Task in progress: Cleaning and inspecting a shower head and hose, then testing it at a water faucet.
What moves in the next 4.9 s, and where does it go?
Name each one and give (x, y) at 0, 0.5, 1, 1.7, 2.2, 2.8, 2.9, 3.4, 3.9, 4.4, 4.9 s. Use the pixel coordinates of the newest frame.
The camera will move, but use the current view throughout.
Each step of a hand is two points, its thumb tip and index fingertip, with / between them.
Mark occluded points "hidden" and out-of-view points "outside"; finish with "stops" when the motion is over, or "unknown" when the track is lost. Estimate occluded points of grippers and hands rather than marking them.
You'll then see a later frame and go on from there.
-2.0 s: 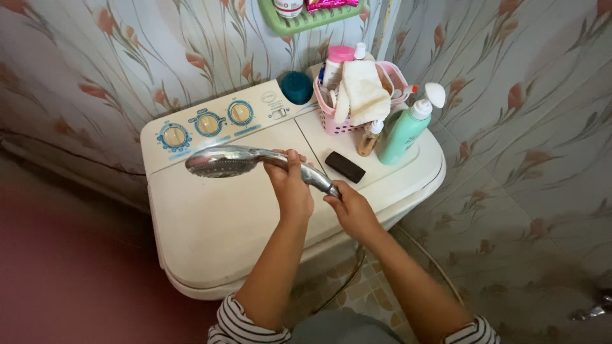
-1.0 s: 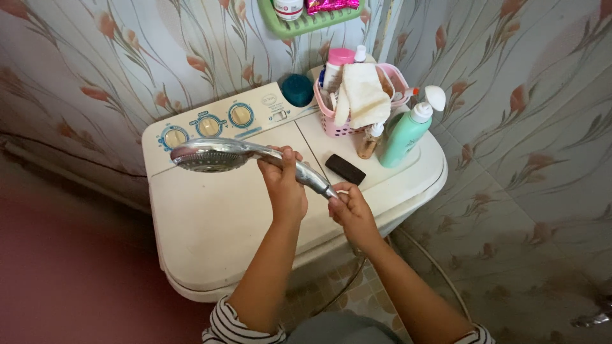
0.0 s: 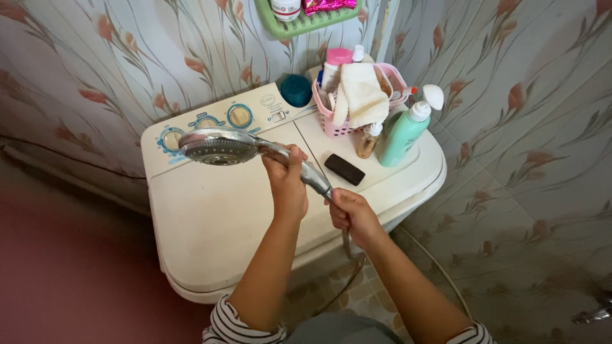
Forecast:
chrome shower head with hose: (252, 147) (255, 160) (254, 153) (258, 162) (258, 178) (262, 177) (262, 177) (263, 176) (265, 179) (277, 175) (270, 167)
black scrub brush: (344, 169) (344, 169) (344, 169) (334, 164) (323, 199) (308, 202) (305, 207) (332, 201) (312, 216) (335, 224) (336, 222)
left hand: (296, 149)/(285, 147) (289, 158)/(280, 159) (292, 156)/(281, 154) (250, 161)/(264, 154) (244, 180)/(266, 182) (264, 178)/(271, 190) (264, 178)/(270, 191) (265, 177)/(272, 189) (249, 182)/(272, 184) (266, 176)/(281, 175) (277, 172)/(281, 170)
right hand: (336, 192)/(330, 204) (319, 199)/(329, 190) (318, 203)/(323, 206) (337, 179)/(340, 158) (326, 215)/(323, 187) (311, 216)/(309, 193) (310, 221)/(306, 197) (332, 212)/(334, 190) (314, 231)/(312, 205) (333, 234)/(334, 212) (334, 231)/(336, 210)

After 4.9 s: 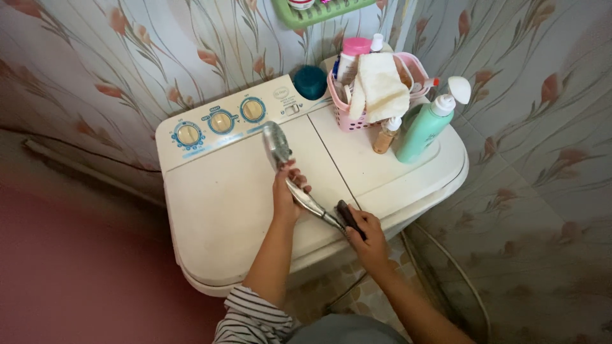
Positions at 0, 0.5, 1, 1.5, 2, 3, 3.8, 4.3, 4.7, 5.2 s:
chrome shower head with hose: (283, 161) (279, 164) (278, 161) (277, 162) (271, 167) (268, 169) (269, 170) (268, 170) (273, 168) (276, 168)
black scrub brush: (350, 220) (314, 209) (298, 193) (292, 200) (332, 174) (340, 179) (340, 179) (332, 173) (305, 211) (297, 207)
left hand: (290, 167)/(295, 165) (278, 170)/(291, 164) (279, 172)/(291, 165) (280, 175)/(287, 174) (272, 177)/(280, 174) (270, 178)/(278, 176) (271, 179)/(278, 178) (263, 171)/(279, 178) (262, 176)/(282, 186) (264, 178)/(285, 186)
right hand: (348, 229)/(350, 207) (316, 225)/(310, 200) (300, 208)/(291, 187) (302, 210)/(285, 194) (337, 188)/(337, 163) (326, 225)/(315, 210) (314, 226)/(321, 214) (340, 187)/(343, 164) (320, 223)/(311, 200) (311, 225)/(298, 208)

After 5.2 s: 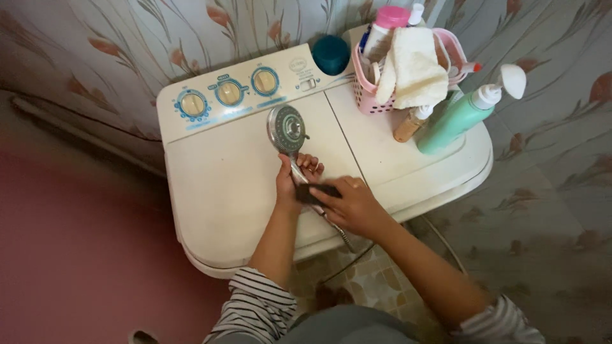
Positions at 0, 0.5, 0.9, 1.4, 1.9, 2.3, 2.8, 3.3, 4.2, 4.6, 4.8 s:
chrome shower head with hose: (290, 145) (291, 149) (375, 182) (510, 241) (523, 265) (535, 271) (590, 288) outside outside outside outside
black scrub brush: (317, 193) (352, 158) (429, 205) (429, 205) (429, 205) (429, 205) (429, 205) (429, 205) hidden hidden hidden
left hand: (277, 154)/(297, 166) (278, 155)/(298, 166) (385, 199)/(378, 204) (509, 262)/(498, 248) (510, 275)/(509, 257) (522, 282)/(520, 265) (566, 294)/(567, 288) (605, 335)/(607, 310) outside outside outside
right hand: (323, 210)/(312, 191) (349, 176)/(359, 146) (435, 237)/(434, 230) outside outside outside (591, 303)/(609, 288) outside outside outside outside

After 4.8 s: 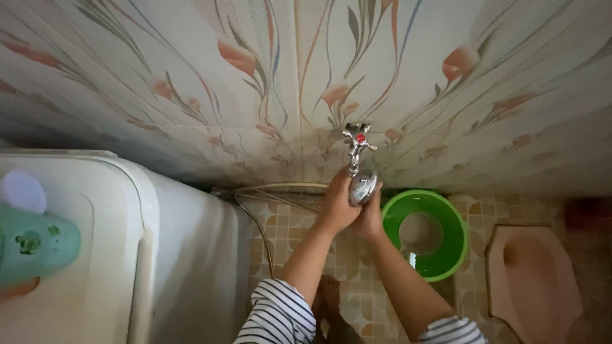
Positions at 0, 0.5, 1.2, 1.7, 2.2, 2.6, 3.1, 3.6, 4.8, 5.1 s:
chrome shower head with hose: (361, 188) (359, 180) (356, 175) (342, 178) (353, 178) (352, 178) (369, 176) (363, 179) (340, 202) (343, 189)
left hand: (362, 197)/(355, 166) (368, 194)/(356, 162) (351, 166)/(348, 158) (317, 167)/(327, 170) (365, 182)/(334, 162) (321, 163)/(336, 165) (369, 175)/(368, 155) (344, 167)/(349, 163) (317, 191)/(329, 197) (319, 200)/(317, 186)
right hand: (378, 185)/(354, 176) (373, 187)/(348, 175) (335, 196)/(332, 191) (332, 190)/(333, 181) (340, 192)/(340, 182) (337, 194)/(333, 182) (340, 187)/(339, 177) (344, 174)/(342, 172) (334, 203)/(332, 201) (333, 191)/(332, 190)

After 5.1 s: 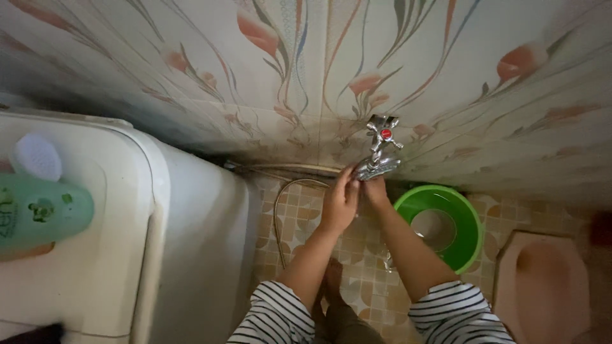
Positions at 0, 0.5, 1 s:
left hand: (353, 178)/(351, 164) (371, 189)/(362, 161) (348, 184)/(358, 164)

